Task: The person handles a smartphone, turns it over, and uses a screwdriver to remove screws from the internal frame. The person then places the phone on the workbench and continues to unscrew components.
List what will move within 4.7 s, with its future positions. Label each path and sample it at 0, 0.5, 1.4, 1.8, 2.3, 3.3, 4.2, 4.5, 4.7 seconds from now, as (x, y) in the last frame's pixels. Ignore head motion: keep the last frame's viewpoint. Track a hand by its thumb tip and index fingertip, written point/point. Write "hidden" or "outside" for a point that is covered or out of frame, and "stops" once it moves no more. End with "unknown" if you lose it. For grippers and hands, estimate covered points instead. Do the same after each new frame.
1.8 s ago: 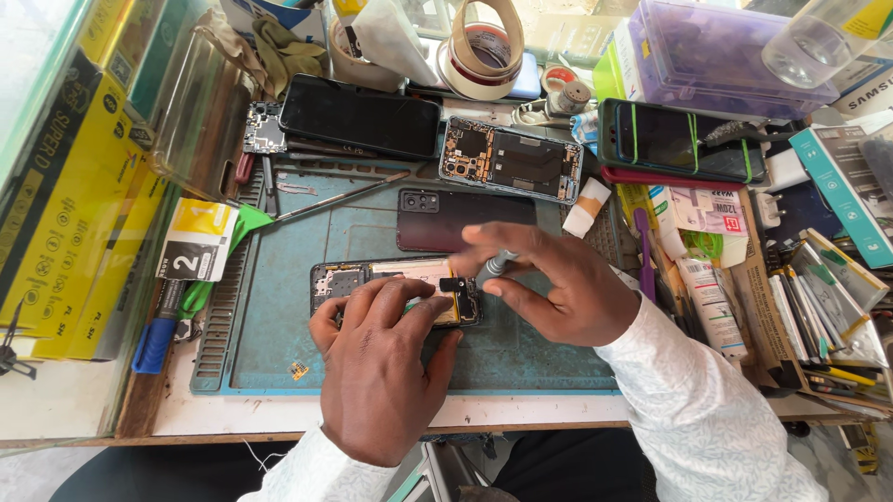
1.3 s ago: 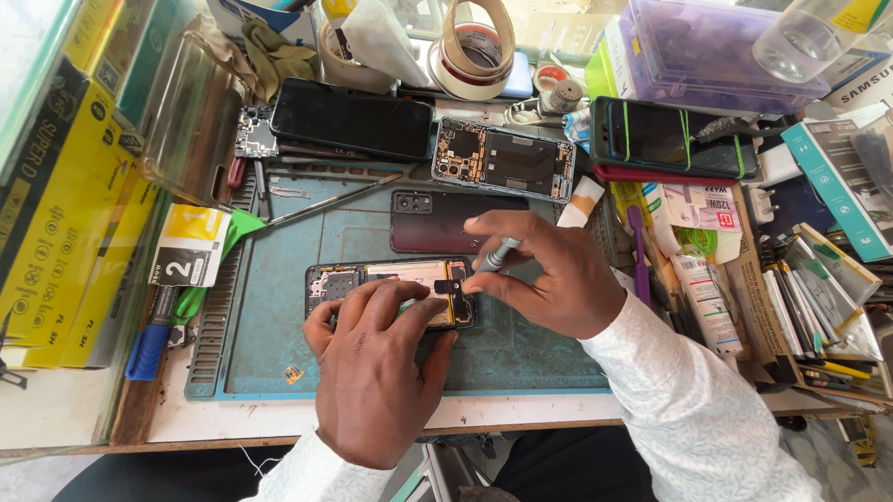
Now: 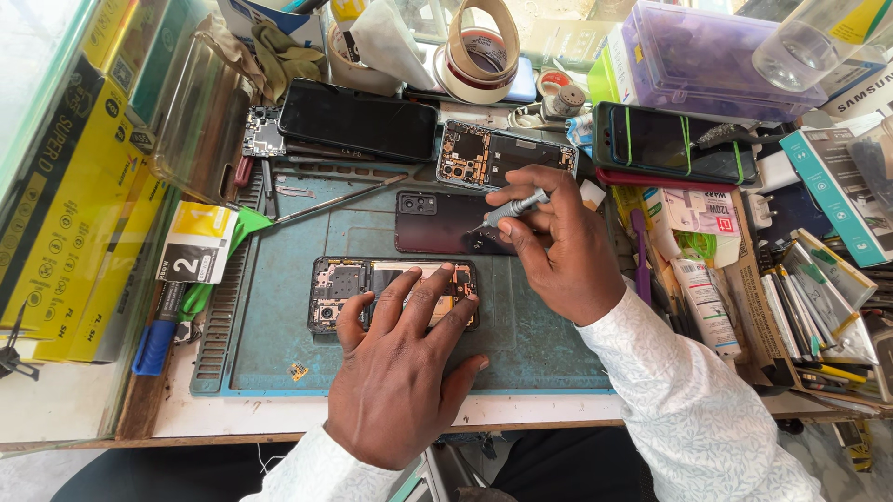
grey precision screwdriver: (511, 209) (506, 237) (491, 264) (491, 265) (492, 261) (503, 232) (501, 231) stops
left hand: (477, 365)/(468, 305) (453, 332)/(434, 283) (438, 327)/(441, 310) (439, 325)/(443, 310) (446, 323)/(442, 285) (458, 345)/(446, 302) stops
right hand: (507, 222)/(516, 175) (508, 250)/(517, 180) (492, 285)/(494, 216) (494, 284)/(493, 217) (493, 280)/(496, 212) (495, 250)/(498, 190) (483, 250)/(484, 185) (475, 258)/(479, 201) (490, 250)/(484, 192)

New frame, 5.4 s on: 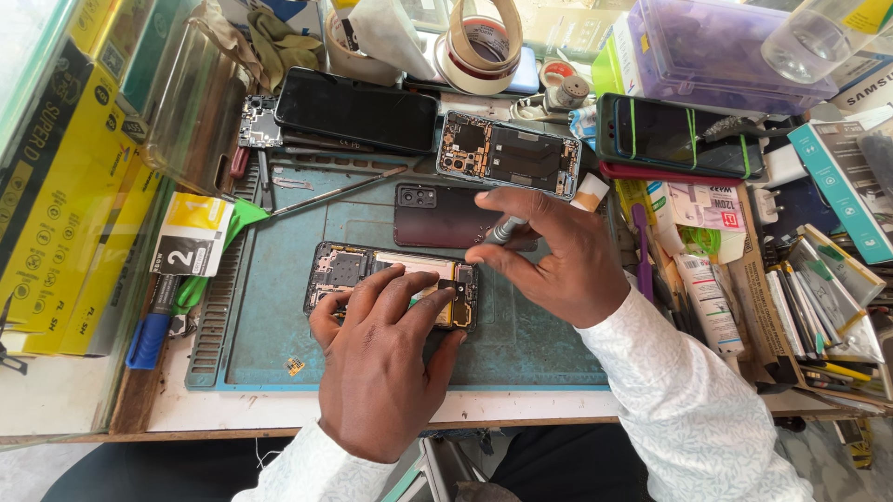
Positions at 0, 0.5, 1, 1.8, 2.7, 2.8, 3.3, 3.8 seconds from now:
grey precision screwdriver: (500, 231) (498, 234) (500, 234) (501, 232) (526, 198) (525, 198) (504, 250) (492, 266)
right hand: (474, 259)/(483, 197) (480, 250)/(475, 198) (488, 251)/(479, 194) (489, 251)/(485, 185) (524, 206)/(534, 151) (523, 207)/(533, 152) (511, 265)/(512, 185) (501, 280)/(494, 214)

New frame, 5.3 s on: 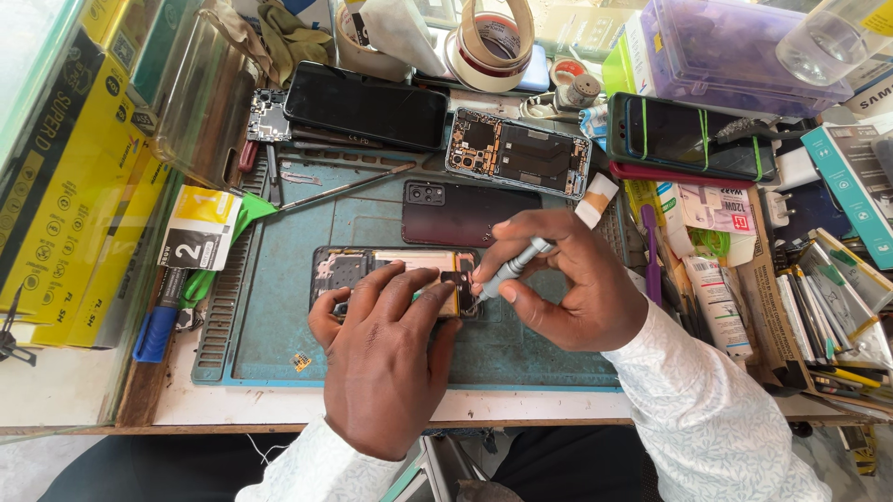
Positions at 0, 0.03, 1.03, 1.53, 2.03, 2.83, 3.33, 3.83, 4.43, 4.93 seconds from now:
grey precision screwdriver: (508, 272) (508, 272) (493, 271) (493, 271) (491, 272) (486, 277) (482, 277) (483, 283) stops
right hand: (507, 287)/(505, 225) (506, 289)/(503, 228) (494, 290)/(484, 240) (496, 290)/(485, 241) (488, 293)/(484, 236) (468, 305)/(466, 245) (465, 300)/(450, 234) (479, 308)/(461, 250) (466, 307)/(455, 245) (462, 315)/(457, 254)

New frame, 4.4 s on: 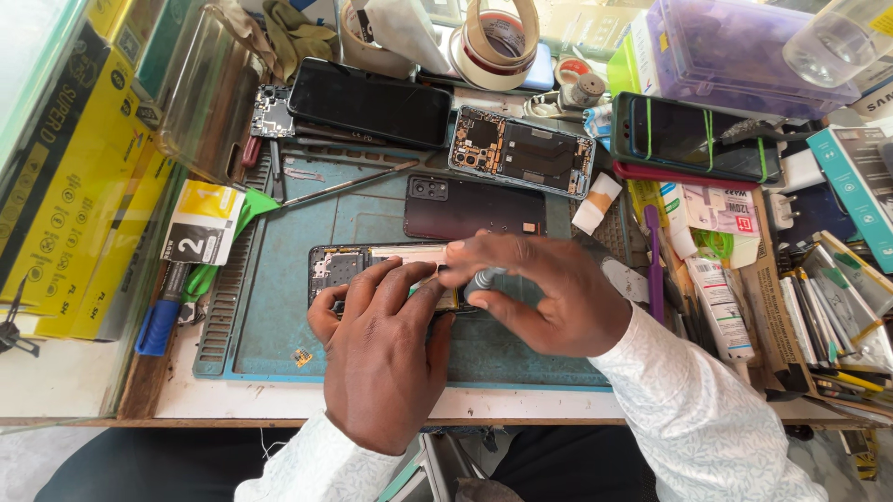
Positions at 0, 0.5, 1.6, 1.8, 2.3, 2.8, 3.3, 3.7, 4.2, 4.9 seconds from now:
grey precision screwdriver: (481, 280) (480, 281) (587, 182) (604, 174) (589, 177) (545, 196) (550, 194) (497, 247) (481, 266) (458, 208)
opened black smartphone with exposed pale battery: (395, 279) (394, 277) (396, 281) (399, 283) (445, 306) (442, 310) (441, 309) (435, 311) stops
left hand: (440, 322)/(442, 281) (440, 319)/(444, 278) (311, 276)/(310, 232) (346, 303)/(339, 252) (397, 327)/(386, 273) (398, 324)/(390, 273) (397, 325)/(389, 275) (413, 321)/(405, 278) (417, 322)/(423, 308) (358, 323)/(361, 309)
right hand: (470, 304)/(460, 242) (466, 311)/(461, 250) (562, 185)/(613, 122) (584, 171)/(639, 111) (567, 185)/(608, 115) (535, 206)/(552, 144) (539, 205)/(562, 140) (496, 259)/(507, 191) (483, 279)/(486, 213) (461, 220)/(459, 145)

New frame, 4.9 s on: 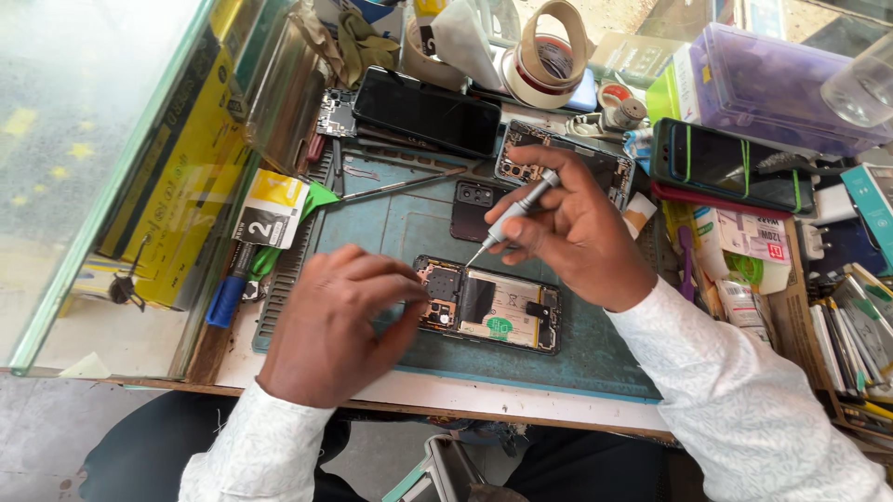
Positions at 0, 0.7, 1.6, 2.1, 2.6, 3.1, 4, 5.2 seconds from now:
grey precision screwdriver: (512, 216) (500, 240) (497, 244) (498, 244) (497, 245) stops
left hand: (414, 313)/(418, 300) (420, 334)/(416, 322) (414, 335)/(423, 312) (415, 335)/(413, 327) (415, 336)/(418, 323) (417, 335)/(419, 319) (417, 335)/(417, 326) (417, 337)/(413, 328)
right hand: (516, 227)/(517, 159) (488, 266)/(496, 183) (486, 269)/(493, 188) (486, 269)/(493, 188) (486, 269)/(493, 188) (487, 269)/(495, 185) (499, 278)/(512, 175) (499, 281)/(501, 183)

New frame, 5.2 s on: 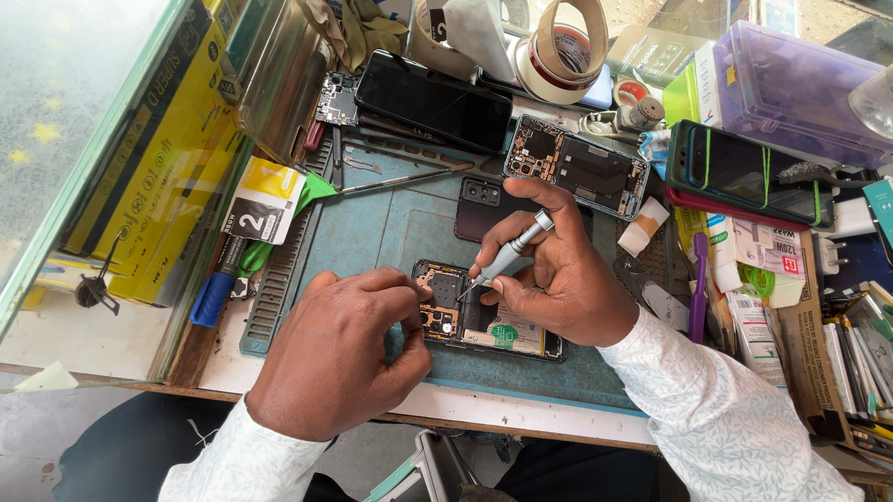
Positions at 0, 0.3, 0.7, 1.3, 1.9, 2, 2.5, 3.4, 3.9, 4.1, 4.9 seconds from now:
grey precision screwdriver: (505, 257) (505, 257) (501, 272) (488, 277) (490, 273) (493, 281) (492, 275) (494, 281) (496, 268) (537, 241) (520, 266)
left hand: (416, 345)/(412, 336) (416, 345)/(412, 336) (415, 348)/(411, 338) (417, 343)/(415, 330) (420, 343)/(417, 328) (423, 342)/(420, 324) (423, 342)/(416, 335) (423, 344)/(423, 326) (426, 338)/(424, 323) (432, 327)/(433, 315) (450, 313)/(456, 293)
right hand: (503, 287)/(510, 184) (502, 285)/(506, 186) (490, 299)/(504, 221) (471, 309)/(474, 231) (474, 308)/(475, 238) (488, 308)/(478, 242) (476, 305)/(472, 238) (482, 309)/(477, 248) (474, 301)/(489, 222) (507, 269)/(545, 176) (509, 293)/(531, 211)

